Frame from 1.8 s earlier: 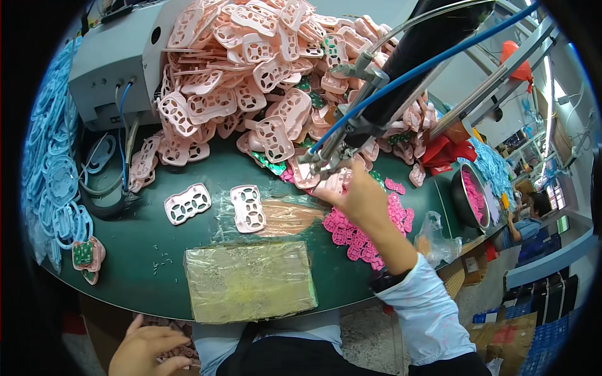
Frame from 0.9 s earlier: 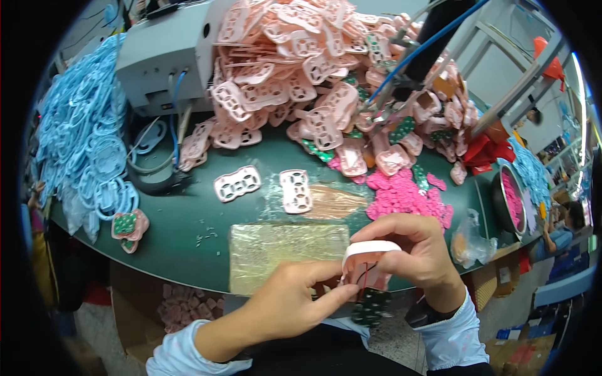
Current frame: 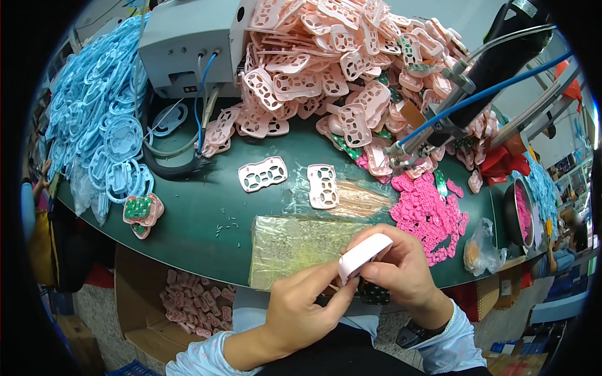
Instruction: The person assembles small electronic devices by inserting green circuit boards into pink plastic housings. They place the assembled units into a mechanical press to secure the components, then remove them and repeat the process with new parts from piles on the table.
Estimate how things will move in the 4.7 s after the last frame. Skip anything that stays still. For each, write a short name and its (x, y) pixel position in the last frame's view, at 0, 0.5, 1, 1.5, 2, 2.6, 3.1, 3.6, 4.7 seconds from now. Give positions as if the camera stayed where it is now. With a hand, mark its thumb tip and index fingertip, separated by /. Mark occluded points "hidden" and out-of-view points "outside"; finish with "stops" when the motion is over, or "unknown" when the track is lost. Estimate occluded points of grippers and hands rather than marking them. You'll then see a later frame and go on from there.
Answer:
pink plastic back housing: (363, 257) (334, 235) (313, 283) (314, 271) (314, 266) (313, 266) (319, 270) stops
green circuit board: (373, 291) (359, 276) (340, 254) (308, 286) (315, 262) (319, 297) (337, 295) (341, 294) (321, 272)
left hand: (352, 283)/(349, 265) (334, 269)/(324, 254) (316, 273)/(314, 244) (301, 291)/(300, 276) (294, 276)/(296, 261) (297, 302)/(309, 289) (308, 304)/(324, 290) (311, 302)/(325, 288) (312, 300)/(314, 264)
right hand: (361, 269)/(350, 249) (356, 300)/(340, 249) (352, 259)/(351, 241) (334, 268)/(335, 263) (340, 280)/(333, 272) (344, 276)/(338, 271) (355, 282)/(345, 276) (356, 281)/(344, 275) (349, 285)/(337, 275)

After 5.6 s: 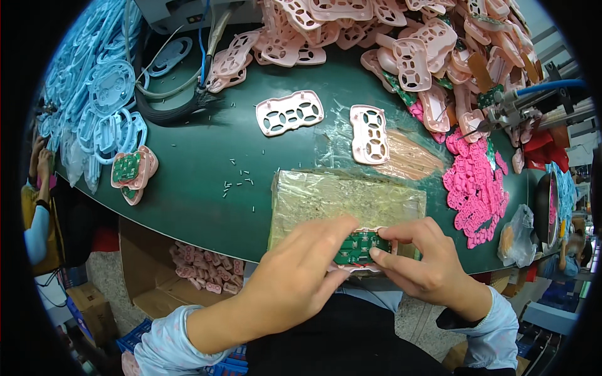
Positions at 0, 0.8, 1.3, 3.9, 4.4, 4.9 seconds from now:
pink plastic back housing: (360, 251) (365, 248) (364, 249) (375, 243) (370, 242) (365, 247)
green circuit board: (360, 248) (366, 245) (366, 246) (377, 239) (371, 238) (366, 244)
pink front cover with button holes: (290, 113) (290, 113) (290, 113) (290, 113) (290, 113) (309, 108)
hanging electric screwdriver: (546, 102) (569, 115) hidden hidden (400, 323) (585, 146)
left hand: (343, 274)/(354, 222) (351, 281)/(365, 260) (360, 282)/(369, 263) (372, 289)/(375, 260) (374, 289)/(367, 266) (299, 129)/(295, 88)

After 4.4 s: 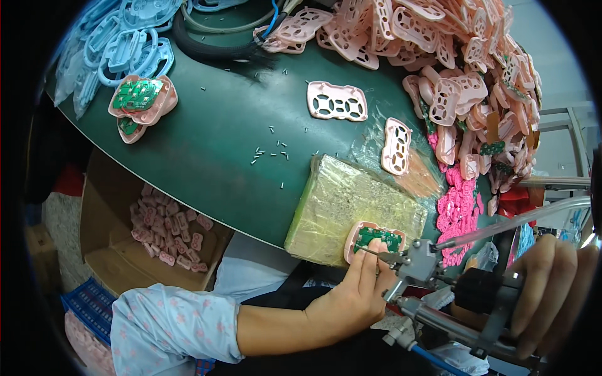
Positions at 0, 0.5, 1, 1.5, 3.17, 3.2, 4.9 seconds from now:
pink plastic back housing: (375, 244) (383, 247) (383, 247) (383, 247) hidden hidden (404, 240)
pink front cover with button holes: (337, 102) (359, 105) (317, 94) (372, 190) (402, 249) (408, 254) (391, 260)
bright pink button pad: hidden hidden hidden hidden (423, 264) (428, 267) (401, 261)
hanging electric screwdriver: (482, 291) (562, 207) (568, 131) stops
left hand: (373, 289)/(372, 265) (355, 121)/(371, 84) (352, 108)/(341, 107) (396, 224)/(399, 188) (406, 272)/(413, 244) (410, 276)/(418, 249) (360, 276)/(388, 234)

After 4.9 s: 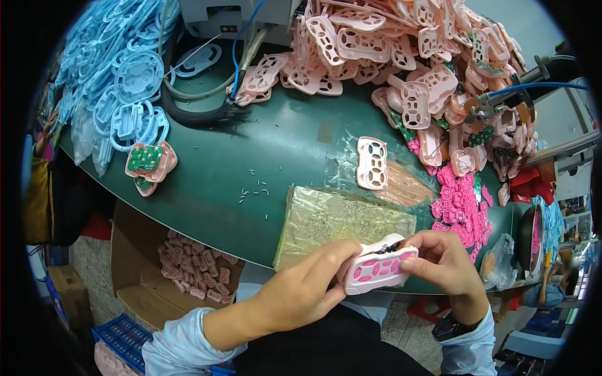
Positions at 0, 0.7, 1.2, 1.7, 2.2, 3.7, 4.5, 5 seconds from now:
pink plastic back housing: (378, 249) (373, 273) (372, 275) (390, 277) (393, 269) (393, 273) (379, 268) (388, 270)
pink front cover with button holes: (381, 270) (373, 286) (371, 287) (393, 282) (397, 272) (394, 280) (381, 272) (387, 283)
bright pink button pad: (381, 269) (377, 292) (372, 293) hidden hidden hidden hidden (386, 289)
left hand: (344, 288)/(355, 246) (344, 298)/(347, 264) (350, 298)/(354, 262) (374, 303)/(380, 267) (375, 291)/(385, 262) (386, 294)/(386, 267) (389, 283)/(378, 263) (388, 306)/(389, 273)
right hand: (402, 264)/(397, 256) (403, 291)/(397, 256) (397, 290)/(396, 264) (428, 210)/(398, 250) (426, 194)/(399, 243) (442, 213)/(403, 243) (395, 259)/(373, 247) (398, 295)/(396, 250)

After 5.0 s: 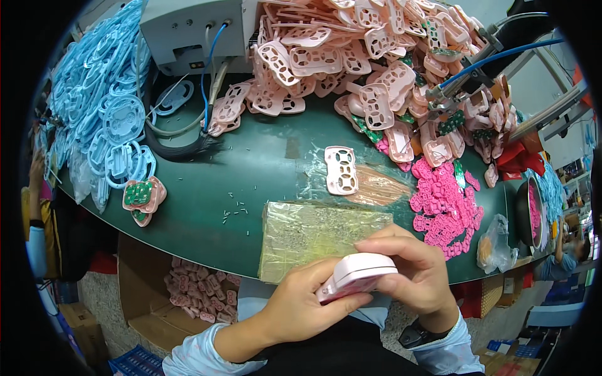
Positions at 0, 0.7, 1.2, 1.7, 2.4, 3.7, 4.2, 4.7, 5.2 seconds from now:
pink plastic back housing: (357, 269) (368, 259) (361, 265) (363, 265) (385, 255) (362, 285) (370, 298) (375, 260) (344, 257)
pink front cover with button holes: (359, 281) (370, 262) (366, 271) (363, 271) (388, 259) (370, 295) (374, 304) (380, 268) (344, 248)
bright pink button pad: (359, 287) hidden hidden hidden hidden (373, 296) (383, 283) (393, 268) (344, 243)
left hand: (367, 303)/(364, 272) (352, 276)/(351, 241) (369, 284)/(360, 247) (348, 270)/(358, 239) (372, 263)/(372, 202) (374, 320)/(394, 269) (375, 321)/(382, 306) (381, 282)/(377, 244) (335, 272)/(334, 237)
right hand: (367, 291)/(360, 249) (397, 183)/(374, 220) (395, 245)/(369, 237) (368, 265)/(359, 245) (431, 192)/(398, 226) (385, 292)/(391, 278) (380, 277)/(374, 269) (406, 208)/(394, 220) (365, 262)/(363, 239)

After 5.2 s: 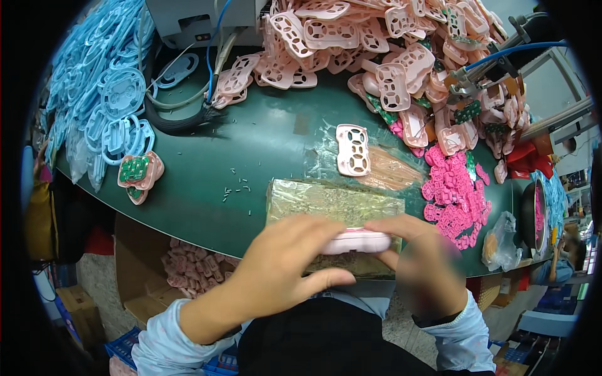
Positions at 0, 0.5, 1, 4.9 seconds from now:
pink plastic back housing: (354, 245) (355, 246) (359, 238) (343, 227)
left hand: (343, 261)/(345, 223) (338, 261)/(346, 234) (345, 249)/(353, 225) (372, 265)/(373, 227)
right hand: (374, 251)/(374, 227) (363, 255)/(367, 237) (363, 245)/(366, 225) unknown

